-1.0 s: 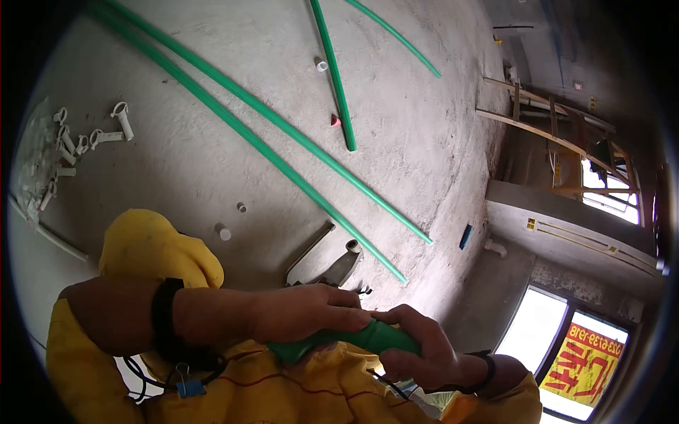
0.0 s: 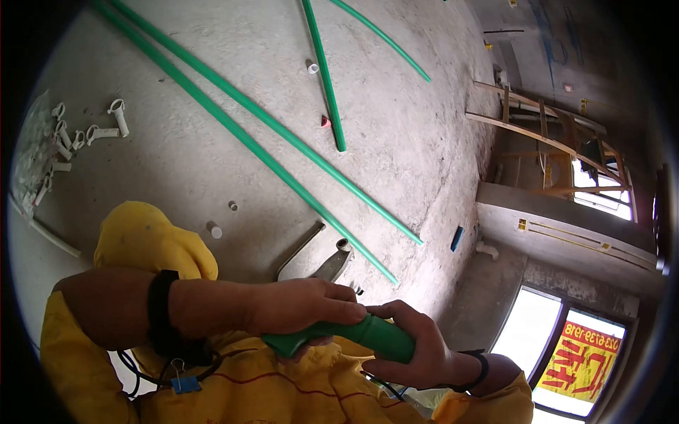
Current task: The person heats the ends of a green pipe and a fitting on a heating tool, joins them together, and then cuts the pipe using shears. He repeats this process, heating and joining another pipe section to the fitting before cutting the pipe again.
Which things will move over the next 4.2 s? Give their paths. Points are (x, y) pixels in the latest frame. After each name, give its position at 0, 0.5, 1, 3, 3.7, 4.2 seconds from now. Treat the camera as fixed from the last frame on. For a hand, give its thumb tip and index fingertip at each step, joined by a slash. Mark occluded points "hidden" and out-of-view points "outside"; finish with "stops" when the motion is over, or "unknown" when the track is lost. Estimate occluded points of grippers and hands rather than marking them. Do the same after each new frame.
green pipe with curved fitting and elbow: (384, 337) (389, 329) (409, 330) (375, 255) (375, 283) (374, 346)
left hand: (365, 308)/(353, 328) (376, 301)/(370, 322) (399, 319)/(374, 335) (245, 359)/(242, 312) (179, 422)/(193, 391) outside/(265, 419)
right hand: (368, 367)/(370, 316) (393, 348)/(384, 298) (411, 345)/(397, 330) (385, 367)/(394, 361) (403, 391)/(407, 385) outside/(392, 422)

